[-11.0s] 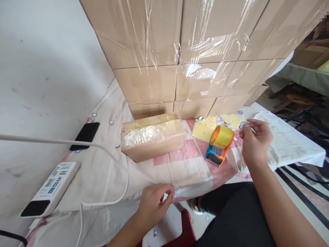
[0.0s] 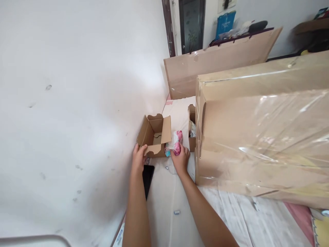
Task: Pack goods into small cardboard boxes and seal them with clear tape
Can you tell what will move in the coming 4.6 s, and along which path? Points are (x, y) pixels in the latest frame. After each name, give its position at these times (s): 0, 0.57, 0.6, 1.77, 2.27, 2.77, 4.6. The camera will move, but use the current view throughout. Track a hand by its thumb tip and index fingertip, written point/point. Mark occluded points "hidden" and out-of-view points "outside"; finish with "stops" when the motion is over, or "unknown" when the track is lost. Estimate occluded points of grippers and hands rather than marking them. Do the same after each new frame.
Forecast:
small cardboard box with flaps: (155, 136) (152, 151) (151, 153) outside (216, 236) outside outside
pink and white wet wipes pack: (175, 143) (176, 161) (175, 166) outside outside hidden outside
left hand: (148, 145)/(146, 142) (140, 167)/(143, 164) (137, 172)/(140, 168) outside outside/(180, 235) outside outside
right hand: (173, 150)/(179, 142) (176, 159)/(174, 152) (176, 162)/(172, 156) outside outside unknown

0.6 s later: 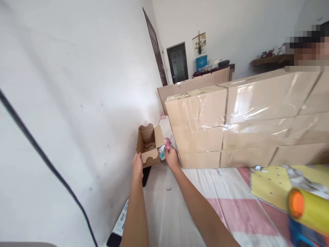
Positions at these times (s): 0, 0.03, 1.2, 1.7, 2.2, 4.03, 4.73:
small cardboard box with flaps: (150, 145) (149, 146) (176, 196) (193, 193) (193, 206) (207, 212) (212, 224)
pink and white wet wipes pack: (165, 148) (165, 150) (234, 217) outside (210, 222) (204, 228) (204, 228)
left hand: (141, 152)/(143, 152) (140, 154)/(142, 154) (156, 214)/(155, 206) (165, 190)/(167, 186) (172, 191)/(176, 194) (165, 214)/(170, 192) (173, 220)/(175, 210)
right hand: (166, 148)/(164, 145) (166, 149)/(163, 147) (243, 225)/(235, 196) outside/(255, 245) (209, 236)/(211, 183) (243, 201)/(224, 183) (244, 216)/(229, 191)

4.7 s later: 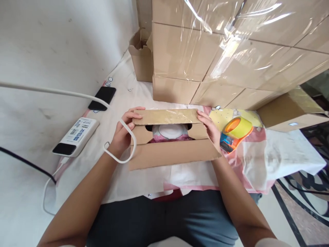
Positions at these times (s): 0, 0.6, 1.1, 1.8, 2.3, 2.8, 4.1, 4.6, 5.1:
small cardboard box with flaps: (171, 137) (168, 131) (167, 131) (167, 131) (168, 131) (170, 128) stops
orange and blue tape dispenser with yellowish roll: (235, 134) (235, 134) (235, 134) (235, 134) (235, 134) (231, 135) (234, 138) (237, 135) (242, 137)
left hand: (137, 125)/(141, 119) (114, 137)/(139, 115) (131, 121)/(140, 113) (137, 131)/(139, 119) (135, 124)/(141, 123) unknown
right hand: (200, 128)/(195, 113) (200, 132)/(197, 113) (200, 133)/(190, 120) (199, 131)/(187, 129) (224, 130)/(233, 114) (245, 122)/(245, 126) (250, 122)/(236, 132) (265, 120)/(243, 128) (263, 119)/(247, 130)

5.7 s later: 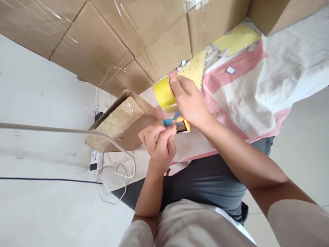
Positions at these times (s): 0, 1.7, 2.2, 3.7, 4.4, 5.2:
orange and blue tape dispenser with yellowish roll: (170, 103) (176, 91) (173, 92) (175, 87) (176, 88) (175, 94)
left hand: (172, 130)/(174, 127) (171, 166)/(177, 164) (171, 134)/(160, 124) (177, 132)/(172, 131) (177, 128)/(178, 134) (178, 129)/(179, 134)
right hand: (166, 71)/(179, 91) (170, 66)/(177, 78) (165, 76)/(172, 82) (174, 65)/(182, 82) (182, 61)/(190, 82) (177, 63)/(187, 88)

